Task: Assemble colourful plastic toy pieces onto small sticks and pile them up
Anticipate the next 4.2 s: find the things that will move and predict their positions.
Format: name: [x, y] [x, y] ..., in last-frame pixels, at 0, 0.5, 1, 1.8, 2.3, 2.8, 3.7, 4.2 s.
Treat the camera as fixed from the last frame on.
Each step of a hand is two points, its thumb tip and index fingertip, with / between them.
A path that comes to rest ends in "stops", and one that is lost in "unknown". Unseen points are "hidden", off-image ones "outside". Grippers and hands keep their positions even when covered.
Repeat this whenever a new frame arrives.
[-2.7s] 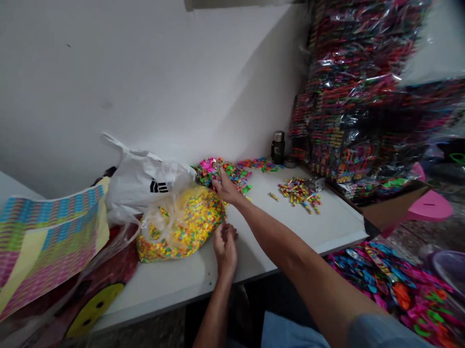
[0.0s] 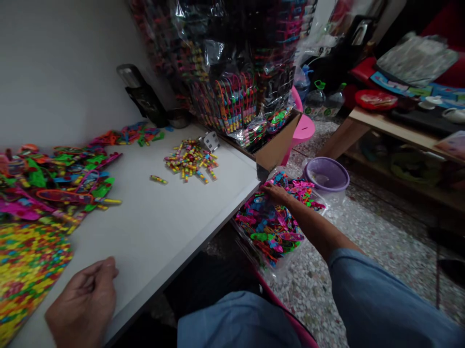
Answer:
bunch of colourful toy skateboards: hidden hidden [270, 201] [262, 215] [58, 269] [27, 308] stops
pink toy skateboard with striped deck: hidden hidden hidden hidden [122, 270] [113, 290] outside outside
small yellow candy stick: [158, 179] [158, 179] [158, 179] [158, 179] [158, 179] [158, 180] [157, 181] [113, 246]
left hand: [119, 263]/[111, 263] [119, 263]/[110, 263] [117, 264]/[112, 262] [102, 271]/[109, 268] unknown
right hand: [268, 203]/[262, 188] [267, 210]/[259, 194] [273, 209]/[262, 197] [274, 217]/[249, 207] [98, 257]/[81, 237] [93, 230]/[92, 210] [151, 184]/[164, 182] [91, 274]/[98, 258]

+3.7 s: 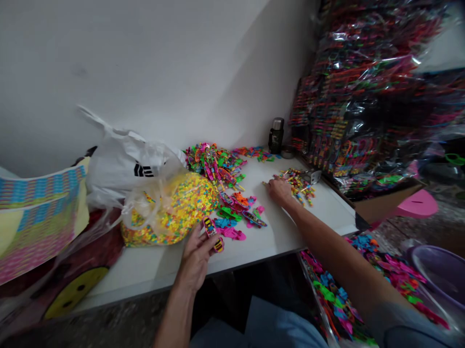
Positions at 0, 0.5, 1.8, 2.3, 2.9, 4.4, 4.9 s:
pink toy skateboard with striped deck: [213, 235] [194, 252] [210, 256] [220, 178] hidden hidden hidden
small yellow candy stick: [266, 184] [255, 209] [227, 262] hidden hidden hidden hidden
blue toy skateboard: hidden hidden hidden hidden [251, 217] [213, 256] [218, 259]
left hand: [219, 236]/[213, 222] [188, 230]/[190, 237] [202, 234]/[206, 245] [225, 229]/[223, 227] [209, 223]/[225, 221] [194, 230]/[200, 241] [198, 232]/[206, 243]
right hand: [268, 184]/[272, 186] [255, 216]/[252, 210] [234, 276]/[225, 263] [239, 194]/[243, 173] [264, 219]/[259, 226] [236, 268]/[235, 266] [234, 272]/[233, 271]

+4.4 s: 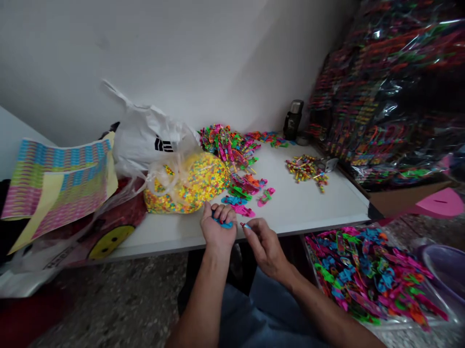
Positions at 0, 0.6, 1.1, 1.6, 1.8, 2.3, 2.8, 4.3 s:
blue toy skateboard: [225, 224] [229, 227] [225, 228] [235, 165] [218, 133] hidden hidden hidden
small candy stick with blue cap: [246, 226] [242, 232] [241, 233] [244, 171] hidden hidden hidden hidden
pink toy skateboard: [244, 211] [244, 211] [244, 211] [244, 211] [244, 211] [244, 211] [244, 212] [220, 237]
left hand: [208, 201]/[213, 211] [212, 203]/[219, 212] [215, 205]/[222, 217] [215, 191]/[212, 187] [218, 198]/[214, 196] unknown
right hand: [246, 234]/[244, 234] [243, 239]/[242, 238] [243, 238]/[242, 239] [244, 172]/[245, 177] [221, 142]/[222, 142] [291, 165]/[292, 165] [289, 168]/[289, 165] [261, 225]/[258, 232]

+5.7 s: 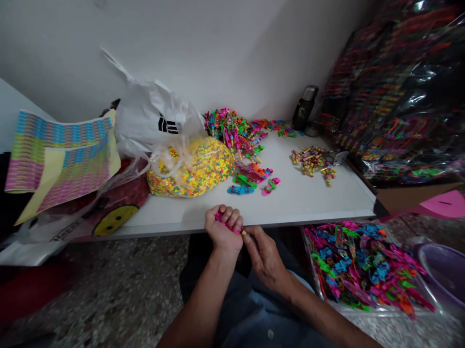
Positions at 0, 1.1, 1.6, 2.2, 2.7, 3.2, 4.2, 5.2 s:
blue toy skateboard: [240, 189] [240, 189] [240, 192] [252, 207] [224, 214] [223, 218] [228, 219] [229, 222]
small yellow candy stick: hidden hidden [299, 175] [275, 201] [253, 222] [242, 227] [243, 229] [243, 232]
right hand: [246, 241]/[241, 237] [293, 159]/[298, 154] [294, 176]/[292, 173] [265, 201]/[268, 212] [250, 222]/[248, 232] [246, 234]/[243, 239] [246, 236]/[244, 244] [245, 239]/[243, 246]

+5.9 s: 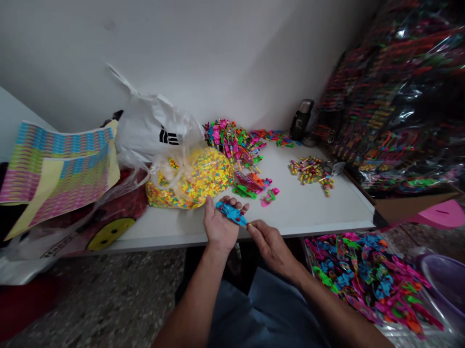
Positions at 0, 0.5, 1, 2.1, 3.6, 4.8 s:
blue toy skateboard: [231, 214] [226, 129] hidden hidden hidden hidden
pink toy skateboard with green wheels: [270, 196] [270, 196] [270, 202] [236, 223] [234, 230] [240, 144]
small candy stick: hidden hidden hidden [322, 189] [250, 239] hidden
left hand: [210, 197]/[228, 201] [229, 204]/[229, 203] [234, 205]/[235, 207] [223, 201]/[225, 210] [220, 206]/[224, 218] [231, 196]/[227, 194]
right hand: [250, 230]/[249, 237] [245, 142]/[245, 139] [275, 197]/[271, 194] [318, 190]/[320, 195] [254, 248]/[251, 245] [252, 141]/[256, 137]

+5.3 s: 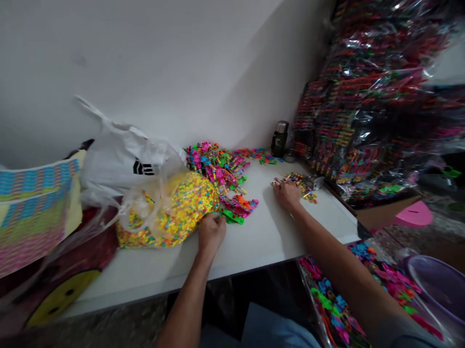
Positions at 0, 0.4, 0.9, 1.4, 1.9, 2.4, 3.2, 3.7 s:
green toy skateboard: [232, 218] [232, 218] [234, 225] [234, 231] [235, 261] [213, 280] [205, 289] [205, 289]
small candy stick with pink cap: hidden [279, 189] [262, 215] [261, 223] [253, 238] [236, 260] [229, 286] [229, 285]
left hand: [223, 216]/[221, 219] [231, 210]/[225, 220] [227, 213]/[225, 223] [227, 218]/[224, 226] [239, 248]/[237, 250] [205, 237]/[211, 249] [191, 250]/[195, 257] [195, 253]/[197, 260]
right hand: [275, 185]/[281, 187] [277, 191]/[282, 194] [261, 221]/[263, 220] [256, 224]/[258, 230] [249, 243]/[254, 252] [232, 261]/[234, 276] [232, 297]/[227, 297] [230, 299]/[226, 290]

